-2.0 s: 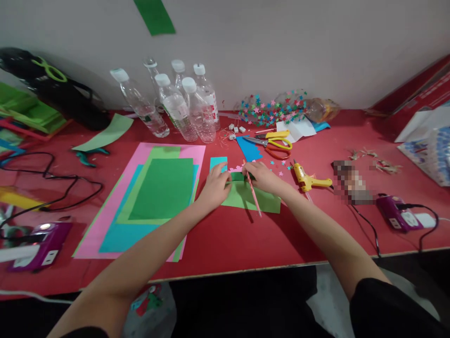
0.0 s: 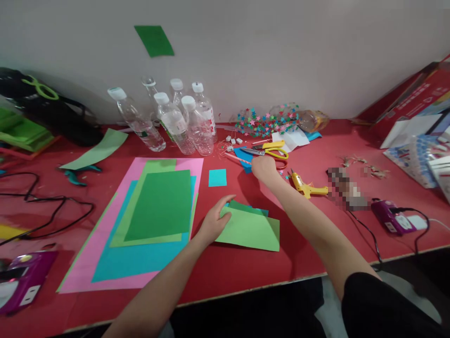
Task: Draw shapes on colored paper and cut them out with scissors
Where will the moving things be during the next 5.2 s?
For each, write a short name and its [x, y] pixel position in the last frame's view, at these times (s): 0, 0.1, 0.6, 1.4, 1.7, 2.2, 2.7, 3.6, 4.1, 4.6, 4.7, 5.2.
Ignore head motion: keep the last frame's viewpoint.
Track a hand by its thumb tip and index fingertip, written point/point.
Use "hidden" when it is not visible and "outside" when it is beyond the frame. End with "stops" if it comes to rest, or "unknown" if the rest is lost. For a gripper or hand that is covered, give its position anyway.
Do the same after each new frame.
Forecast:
pink pencil: [240, 160] [238, 158] [230, 160] stops
red and yellow scissors: [268, 152] [268, 152] [268, 152] [280, 156] [264, 177] [266, 182] [265, 184] [265, 198] [265, 207] [259, 208] [257, 208] [253, 204]
light green paper with drawn stars: [250, 230] [249, 230] [249, 230] [255, 231] [255, 232] [255, 232] [261, 234] [238, 172] [229, 157] [233, 160] [232, 160] [235, 178]
small dark green paper: [245, 207] [245, 207] [245, 207] [249, 211] [253, 230] stops
small blue and pink paper strips: [262, 212] [261, 211] [261, 209] [266, 213] [239, 218] stops
left hand: [228, 213]/[234, 196] [227, 213]/[234, 197] [227, 212]/[233, 197] [233, 220]/[237, 210] [233, 202]/[228, 186] [239, 228]/[238, 213] [242, 229]/[240, 223] [229, 186]/[228, 185] [223, 183]/[220, 180] [226, 186]/[224, 184] [227, 187]/[226, 186] [237, 192]/[236, 193]
right hand: [257, 164]/[255, 166] [254, 161]/[252, 163] [259, 155]/[255, 153] [292, 164]/[290, 159] [273, 189]/[273, 186] [270, 193]/[276, 191] [267, 196]/[270, 192] unknown

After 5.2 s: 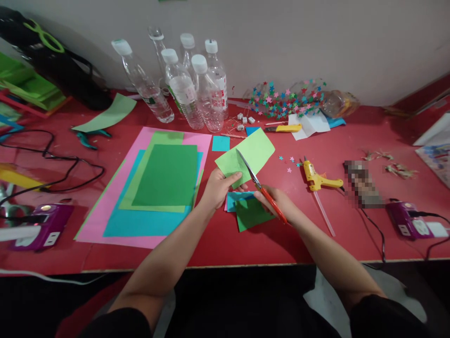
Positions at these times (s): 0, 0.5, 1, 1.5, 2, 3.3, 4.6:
red and yellow scissors: [259, 187] [262, 170] [265, 158] [270, 167] [268, 171] [296, 170] [260, 195]
light green paper with drawn stars: [243, 158] [246, 150] [235, 159] [252, 184] [249, 189] [258, 175] [214, 168]
left hand: [244, 172]/[242, 173] [251, 159]/[248, 159] [244, 164]/[242, 163] [258, 187]/[258, 180] [257, 191]/[258, 187] [253, 187]/[259, 183] [234, 168]/[235, 185]
right hand: [252, 192]/[263, 201] [253, 169]/[261, 185] [256, 159]/[263, 175] [258, 180]/[268, 183] [257, 182]/[265, 185] [272, 177]/[275, 180] [252, 209]/[263, 209]

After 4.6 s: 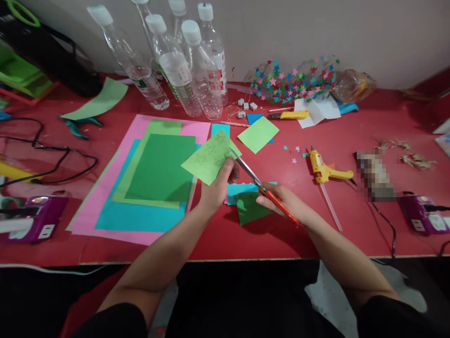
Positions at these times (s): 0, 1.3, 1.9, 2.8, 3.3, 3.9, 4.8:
red and yellow scissors: [262, 188] [259, 188] [258, 188] [258, 187] [259, 186] [271, 179] [264, 188]
light green paper with drawn stars: [212, 158] [213, 158] [213, 158] [213, 158] [213, 158] [232, 158] [231, 173]
left hand: [233, 157]/[235, 176] [231, 158]/[238, 174] [232, 158]/[238, 174] [233, 157]/[238, 173] [234, 158]/[237, 172] [232, 160]/[226, 150] [233, 160]/[230, 169]
right hand: [253, 202]/[266, 202] [251, 198]/[263, 204] [250, 198]/[263, 203] [250, 197]/[264, 203] [251, 197]/[266, 202] [265, 191]/[280, 197] [262, 198]/[272, 208]

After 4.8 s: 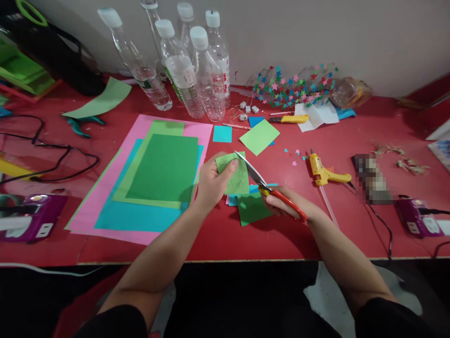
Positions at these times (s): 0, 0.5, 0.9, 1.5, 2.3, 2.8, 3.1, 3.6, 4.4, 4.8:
light green paper with drawn stars: [234, 174] [233, 174] [234, 174] [234, 173] [234, 151] [222, 148] [220, 147] [210, 152] [214, 145] [217, 145]
left hand: [237, 161]/[233, 170] [237, 161]/[233, 168] [235, 159]/[233, 167] [236, 159]/[233, 167] [232, 157]/[229, 156] [234, 155]/[233, 157] [233, 158]/[231, 159] [229, 154]/[230, 159] [228, 155]/[231, 167] [231, 156]/[232, 168]
right hand: [264, 198]/[273, 209] [262, 197]/[274, 207] [253, 197]/[264, 208] [254, 197]/[266, 207] [259, 185]/[271, 198] [254, 190]/[267, 200] [253, 191]/[267, 202] [252, 196]/[263, 206] [253, 201]/[268, 205] [255, 202]/[269, 204]

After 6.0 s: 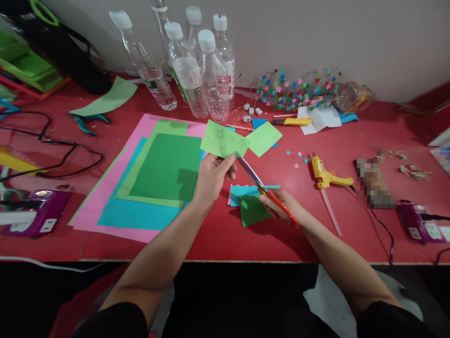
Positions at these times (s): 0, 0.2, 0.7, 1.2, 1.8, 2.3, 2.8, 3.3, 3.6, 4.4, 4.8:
light green paper with drawn stars: [224, 141] [223, 141] [224, 142] [224, 142] [223, 143] [218, 156] [220, 152] [219, 152] [218, 154] [221, 157] [221, 157]
left hand: [235, 155]/[234, 165] [235, 155]/[234, 166] [235, 156]/[234, 169] [235, 156]/[234, 168] [232, 157]/[233, 170] [234, 159]/[235, 175] [232, 162]/[228, 176] [232, 161]/[228, 176] [234, 159]/[233, 176] [239, 160]/[238, 176] [239, 160]/[238, 174]

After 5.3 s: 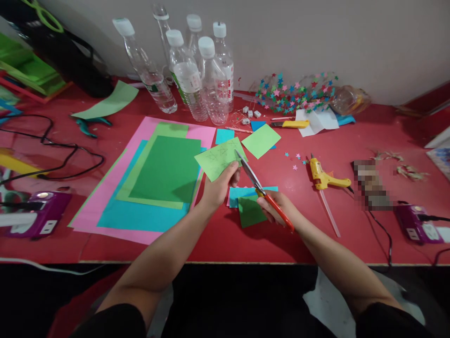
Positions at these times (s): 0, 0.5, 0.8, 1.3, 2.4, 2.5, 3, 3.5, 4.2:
light green paper with drawn stars: [219, 158] [226, 136] [231, 135] [238, 142] [240, 143] [240, 143] [241, 144] stops
left hand: [236, 162]/[237, 175] [227, 152]/[226, 162] [228, 154]/[228, 161] [227, 156]/[228, 165] [228, 157]/[228, 166] stops

